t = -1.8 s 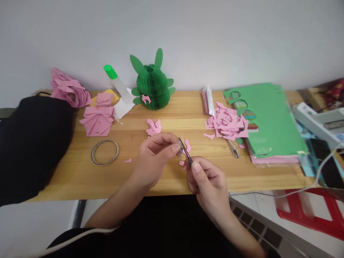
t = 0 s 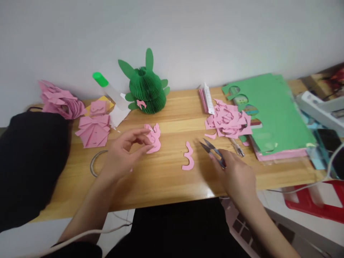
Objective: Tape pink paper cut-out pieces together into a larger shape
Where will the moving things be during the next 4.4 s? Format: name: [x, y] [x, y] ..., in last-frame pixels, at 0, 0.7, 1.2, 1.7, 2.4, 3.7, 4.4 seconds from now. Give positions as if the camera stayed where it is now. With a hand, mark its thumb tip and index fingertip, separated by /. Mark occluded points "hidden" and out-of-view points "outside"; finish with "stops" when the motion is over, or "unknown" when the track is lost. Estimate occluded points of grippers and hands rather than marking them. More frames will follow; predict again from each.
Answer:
blue-handled thread snips: [214, 152] [220, 156] stops
pink figure-eight paper cut-out: hidden [156, 129] [158, 131] [166, 144] [184, 152] [173, 161] [172, 160]
small white tape strip: [147, 129] [137, 126] [132, 124] [153, 125] [177, 129] [174, 140] [164, 136]
left hand: [154, 146]/[150, 132] [139, 134]/[136, 129] [133, 134]/[132, 127] [159, 150]/[153, 129] [186, 161]/[180, 132] [163, 162]/[177, 145] [166, 165]/[166, 136]
right hand: [211, 153]/[215, 154] [162, 131]/[155, 123] [163, 131]/[160, 131] [169, 137]/[171, 143] [184, 162]/[184, 153] [176, 152]/[176, 154] [176, 147]/[176, 145]

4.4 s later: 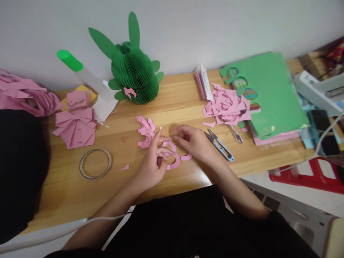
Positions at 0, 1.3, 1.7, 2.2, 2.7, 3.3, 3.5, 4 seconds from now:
small white tape strip: [161, 128] [164, 129] [165, 129] [165, 129] [164, 129] [163, 129] [163, 130] [171, 138]
left hand: [165, 159]/[163, 129] [166, 161]/[165, 130] [166, 162]/[165, 131] [166, 162]/[165, 131] [167, 161]/[166, 130] [167, 161]/[165, 130] [167, 160]/[165, 131] [169, 161]/[171, 140]
right hand: [175, 139]/[174, 137] [176, 148]/[177, 151] [177, 148]/[177, 151] [176, 148]/[177, 151] [181, 147]/[179, 147] [183, 155]/[173, 146] [184, 142]/[177, 142] [172, 139]/[173, 142]

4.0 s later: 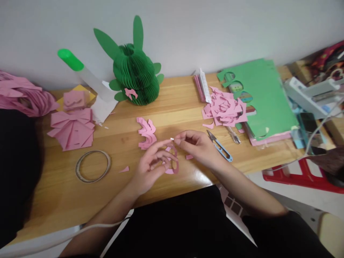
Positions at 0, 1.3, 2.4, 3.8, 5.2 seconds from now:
small white tape strip: [172, 139] [192, 164] [181, 166] stops
left hand: [170, 162]/[172, 141] [177, 191]/[179, 168] [176, 191]/[180, 170] [175, 189]/[179, 171] [174, 182]/[179, 169]
right hand: [174, 140]/[174, 143] [193, 164]/[195, 168] [182, 169]/[184, 173] [182, 168]/[183, 172] [182, 168]/[189, 172]

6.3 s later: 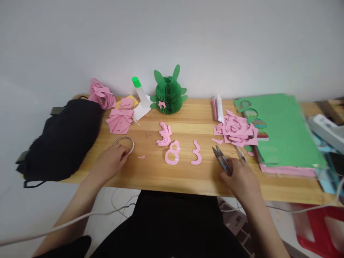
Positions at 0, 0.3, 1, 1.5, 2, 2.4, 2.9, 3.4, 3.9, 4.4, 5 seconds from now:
blue-handled thread snips: [223, 161] [224, 165] [227, 174] [228, 178] [223, 181] [221, 182] [221, 181] [222, 166] [217, 161] [213, 157] [216, 157]
thin roll of white tape: [124, 146] [129, 147] [194, 180] [190, 181] [195, 187] [196, 191] [196, 192] [160, 152] [117, 149] stops
left hand: [126, 154]/[125, 159] [135, 157]/[129, 144] [190, 196]/[199, 172] [194, 192]/[196, 171] [198, 198]/[203, 166] [200, 203]/[204, 170] [200, 205]/[205, 173] [162, 164]/[161, 141] [143, 152]/[142, 140] [191, 163]/[198, 156] [198, 158]/[199, 161]
right hand: [226, 170]/[225, 162] [226, 174]/[226, 168] [213, 172]/[211, 172] [232, 176]/[220, 183] [218, 177]/[218, 186] [216, 178]/[223, 192] [216, 176]/[224, 190] [217, 165]/[218, 172] [218, 157]/[211, 168] [197, 158]/[197, 161] [200, 159]/[202, 163]

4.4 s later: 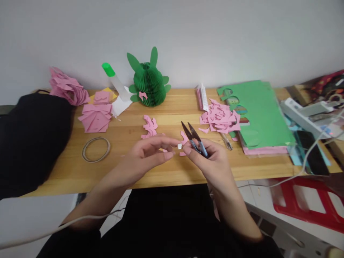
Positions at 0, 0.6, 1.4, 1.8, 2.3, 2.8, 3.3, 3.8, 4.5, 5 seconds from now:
blue-handled thread snips: [198, 144] [201, 144] [200, 144] [190, 147] [189, 146] [188, 147] [190, 152] [195, 164] [199, 170] [200, 168]
small white tape square: [180, 146] [185, 147] [181, 136] [182, 133] [180, 132] [179, 133] [179, 137] [177, 144] [182, 149] [183, 148]
left hand: [176, 153]/[182, 146] [184, 148]/[184, 151] [179, 137]/[178, 140] [181, 134]/[178, 135] [179, 134]/[178, 135] [178, 135]/[177, 136] [178, 137]/[178, 139] [178, 146]/[180, 148] [181, 148]/[185, 152] [180, 147]/[184, 152]
right hand: [183, 148]/[183, 151] [185, 148]/[188, 153] [202, 143]/[186, 144] [193, 149]/[182, 153] [193, 148]/[181, 155] [192, 149]/[180, 153] [191, 156]/[182, 156] [191, 169]/[187, 162] [195, 181]/[194, 164] [198, 178]/[194, 164]

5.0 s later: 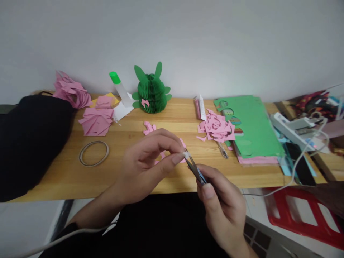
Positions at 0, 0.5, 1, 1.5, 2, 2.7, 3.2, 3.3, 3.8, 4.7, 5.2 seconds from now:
blue-handled thread snips: [199, 175] [198, 171] [197, 166] [196, 163] [195, 164] [196, 165] [202, 155] [200, 155] [195, 154] [194, 164] [197, 158]
small white tape square: [186, 155] [187, 147] [188, 145] [189, 146] [188, 148] [185, 147] [188, 158] [188, 159] [186, 160] [186, 168] [188, 163]
left hand: [183, 154]/[187, 159] [185, 147]/[185, 151] [187, 149]/[185, 150] [187, 149]/[185, 151] [185, 150]/[184, 151] [186, 148]/[181, 152] [188, 159]/[186, 162] [188, 158]/[185, 162] [186, 159]/[185, 164] [184, 169]/[183, 173] [189, 166]/[184, 154]
right hand: [198, 185]/[194, 170] [202, 175]/[189, 172] [196, 171]/[190, 166] [197, 169]/[187, 168] [195, 170]/[188, 171] [197, 174]/[191, 171] [190, 159]/[189, 159] [188, 160]/[188, 162] [184, 159]/[186, 164] [188, 169]/[192, 172] [189, 163]/[192, 166]

